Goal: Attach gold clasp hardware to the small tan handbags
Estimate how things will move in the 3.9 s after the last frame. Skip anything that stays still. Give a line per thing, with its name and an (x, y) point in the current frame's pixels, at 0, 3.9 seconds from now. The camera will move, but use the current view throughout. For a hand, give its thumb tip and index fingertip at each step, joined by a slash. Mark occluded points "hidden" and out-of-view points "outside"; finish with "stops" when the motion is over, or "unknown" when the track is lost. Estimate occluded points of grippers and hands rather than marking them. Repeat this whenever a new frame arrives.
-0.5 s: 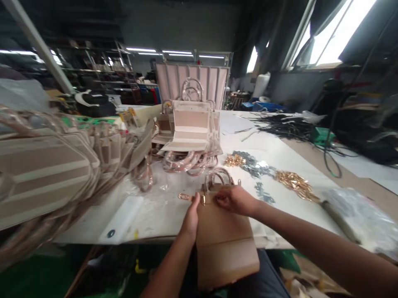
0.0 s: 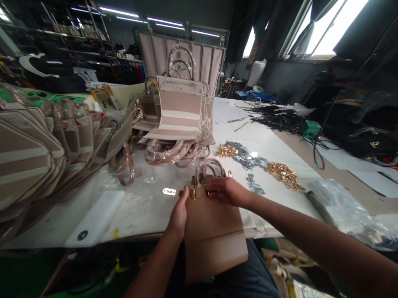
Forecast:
small tan handbag panel with handles: (213, 228) (187, 220)
left hand: (191, 187)/(204, 186) (183, 218)/(181, 208)
right hand: (208, 194)/(212, 199) (132, 225)/(147, 243)

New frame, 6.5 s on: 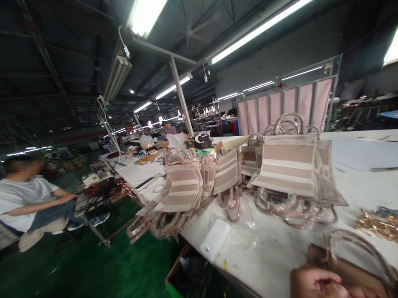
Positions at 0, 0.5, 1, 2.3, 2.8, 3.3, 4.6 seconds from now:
small tan handbag panel with handles: hidden (352, 280) outside outside outside outside outside

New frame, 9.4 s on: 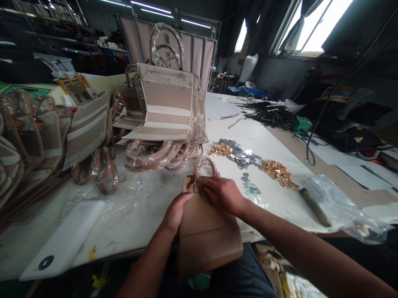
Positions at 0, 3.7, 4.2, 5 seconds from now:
small tan handbag panel with handles: (209, 223) (212, 221) (212, 228) (205, 235)
gold strap loop fitting: hidden hidden (275, 177) (191, 202)
left hand: (194, 194)/(197, 190) (193, 181)/(185, 181) (184, 187)/(194, 191) (174, 196)/(180, 194)
right hand: (207, 189)/(208, 192) (296, 185)/(288, 182) (274, 182)/(272, 176) (194, 204)/(194, 205)

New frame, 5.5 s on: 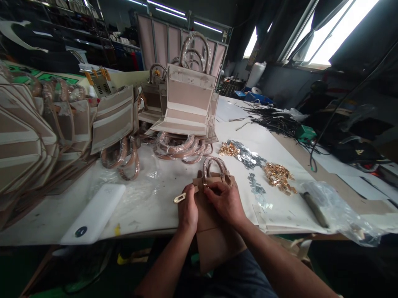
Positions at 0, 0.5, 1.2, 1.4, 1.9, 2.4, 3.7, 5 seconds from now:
small tan handbag panel with handles: (215, 223) (215, 225) (217, 225) (218, 226) (222, 209) (222, 213) (225, 215) (239, 231)
gold strap loop fitting: hidden hidden hidden hidden hidden (290, 185) (238, 182) (251, 185)
left hand: (190, 186)/(195, 186) (194, 187)/(199, 188) (198, 187)/(201, 189) (200, 187)/(202, 187) (198, 180)/(195, 182) (212, 185)/(197, 177) (227, 180)/(225, 175) (244, 185)/(242, 181)
right hand: (206, 188)/(206, 191) (205, 189)/(204, 186) (206, 191)/(202, 192) (207, 190)/(203, 186) (242, 191)/(240, 189) (292, 186)/(289, 187) (243, 181)/(235, 185) (256, 193)/(250, 188)

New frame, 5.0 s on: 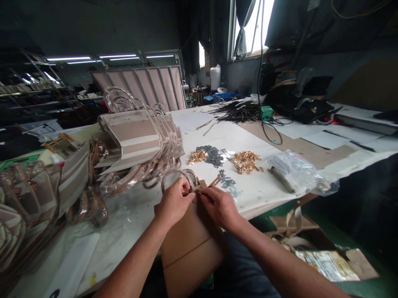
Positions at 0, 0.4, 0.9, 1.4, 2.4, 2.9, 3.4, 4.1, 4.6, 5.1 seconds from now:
small tan handbag panel with handles: (190, 238) (192, 238) (190, 236) (194, 236) (157, 228) (129, 202) (68, 175) (69, 171) (69, 168) (69, 168)
small tan handbag panel with handles: hidden hidden hidden hidden (102, 261) (102, 261) (102, 261) (194, 212) (192, 211) (175, 226)
gold strap loop fitting: (197, 191) (199, 193) (200, 200) (189, 210) hidden hidden hidden hidden hidden hidden
gold clasp piece: hidden hidden hidden hidden hidden hidden hidden hidden (248, 171) (224, 178)
left hand: (192, 193)/(187, 191) (196, 196)/(191, 198) (194, 200)/(190, 205) (182, 210)/(173, 213) outside/(42, 295) unknown
right hand: (204, 196)/(198, 194) (208, 199)/(204, 203) (201, 203)/(198, 183) (185, 219)/(195, 211) (51, 276)/(94, 217) outside/(5, 169) (24, 199)/(21, 183) (241, 177)/(239, 174) (249, 173)/(248, 173) (224, 177)/(223, 176)

